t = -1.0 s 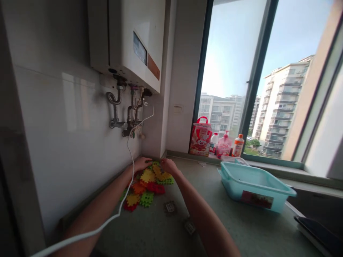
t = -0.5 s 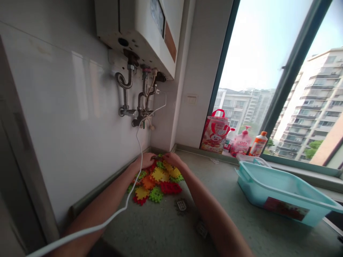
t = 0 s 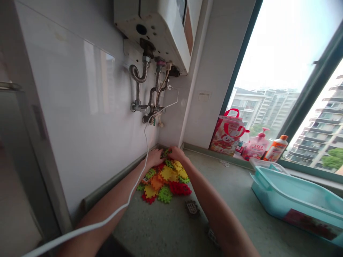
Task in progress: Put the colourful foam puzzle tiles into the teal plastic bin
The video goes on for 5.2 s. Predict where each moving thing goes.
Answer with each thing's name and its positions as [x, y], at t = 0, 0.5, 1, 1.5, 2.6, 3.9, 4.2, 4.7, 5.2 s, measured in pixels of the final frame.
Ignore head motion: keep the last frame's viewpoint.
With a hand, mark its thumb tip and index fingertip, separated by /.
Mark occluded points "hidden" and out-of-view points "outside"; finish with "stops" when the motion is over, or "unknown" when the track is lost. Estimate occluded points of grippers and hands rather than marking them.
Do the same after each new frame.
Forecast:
grey foam puzzle tile: hidden hidden hidden hidden hidden hidden [244, 216] [251, 215] [229, 201]
grey foam puzzle tile: hidden [164, 154] [165, 157] hidden hidden hidden hidden [219, 206] [215, 196]
left hand: [165, 158]/[163, 151] [164, 158]/[164, 152] [166, 158]/[169, 153] [167, 161]/[169, 154] [165, 159]/[172, 155] [219, 196]/[229, 203] [218, 206]/[233, 215] [224, 226]/[228, 204] [218, 217]/[220, 194]
right hand: [169, 155]/[169, 152] [179, 157]/[178, 157] [174, 161]/[177, 160] [172, 162]/[174, 153] [179, 168]/[178, 165] [237, 209]/[235, 203] [252, 223]/[239, 201] [251, 223]/[241, 208] [226, 209]/[221, 193]

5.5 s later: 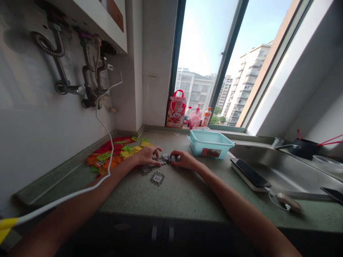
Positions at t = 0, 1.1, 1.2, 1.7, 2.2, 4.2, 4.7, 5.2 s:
grey foam puzzle tile: [146, 169] [152, 172] [153, 172] [155, 167] [160, 177] hidden hidden hidden
grey foam puzzle tile: [173, 158] [174, 158] [176, 154] [210, 134] hidden hidden hidden hidden
grey foam puzzle tile: [165, 158] [168, 156] [171, 153] [208, 133] hidden hidden hidden hidden
left hand: [160, 166]/[161, 153] [147, 176]/[152, 169] [148, 176]/[152, 169] [150, 173]/[154, 165] [153, 185]/[163, 174] [140, 147]/[141, 140] [106, 173]/[109, 159] [136, 154]/[137, 144]
right hand: [172, 163]/[170, 158] [173, 164]/[170, 157] [177, 160]/[174, 153] [208, 138]/[211, 133] [205, 138]/[208, 134] unknown

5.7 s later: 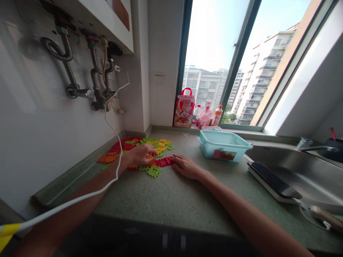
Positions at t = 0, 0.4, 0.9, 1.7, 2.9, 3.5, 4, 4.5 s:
red foam puzzle tile: [165, 162] [174, 157] [175, 156] [175, 156] [175, 156] [175, 156] [181, 154] [188, 149]
orange foam puzzle tile: [150, 156] [149, 156] [149, 152] [169, 170] [229, 131] hidden hidden hidden
orange foam puzzle tile: [107, 158] [107, 158] [107, 158] [107, 158] [112, 155] [135, 161] [133, 167] [137, 163]
yellow foam puzzle tile: hidden hidden hidden [133, 164] [133, 164] [133, 164] [161, 167] [176, 157]
left hand: [154, 158]/[157, 157] [151, 165]/[152, 154] [146, 154]/[150, 151] [151, 155]/[148, 152] [118, 161]/[114, 156] [141, 162]/[137, 157] [135, 162]/[139, 160] [143, 167]/[143, 159]
right hand: [173, 166]/[169, 160] [179, 162]/[176, 155] [176, 166]/[169, 161] [168, 178]/[168, 170] [224, 134]/[230, 129] [166, 181]/[159, 170] [173, 167]/[169, 161] [174, 165]/[172, 159]

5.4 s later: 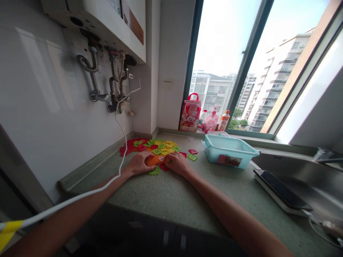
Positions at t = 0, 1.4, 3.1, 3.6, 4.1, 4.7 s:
orange foam puzzle tile: [152, 161] [166, 167] hidden hidden hidden hidden
left hand: [156, 167]/[155, 158] [166, 171]/[168, 160] unknown
right hand: [165, 162]/[165, 159] [224, 144]/[226, 149] [228, 145]/[240, 135] [228, 145]/[238, 134] [198, 157]/[193, 144] [190, 166]/[184, 154]

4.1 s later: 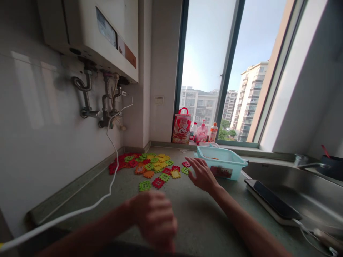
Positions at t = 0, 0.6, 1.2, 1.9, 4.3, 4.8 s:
left hand: [169, 209]/[168, 201] [132, 162]/[134, 157] [121, 162]/[124, 157] [128, 169]/[127, 168] [120, 168]/[119, 165] [118, 167]/[115, 165]
right hand: [191, 170]/[185, 157] [184, 181]/[177, 168] [185, 181]/[179, 168] [184, 183]/[179, 169] [182, 181]/[177, 170] [183, 180]/[178, 170]

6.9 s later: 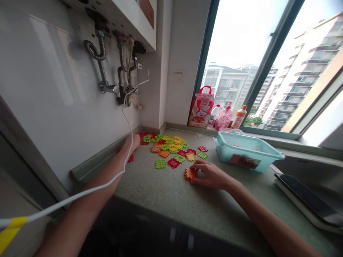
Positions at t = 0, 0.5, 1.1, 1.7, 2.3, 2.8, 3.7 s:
orange foam puzzle tile: [190, 173] [196, 171] [194, 167] [187, 176] [194, 173] stops
right hand: [191, 181]/[190, 172] [198, 177]/[196, 168] [196, 173]/[194, 163] [189, 183]/[186, 173] [196, 181]/[190, 170] stops

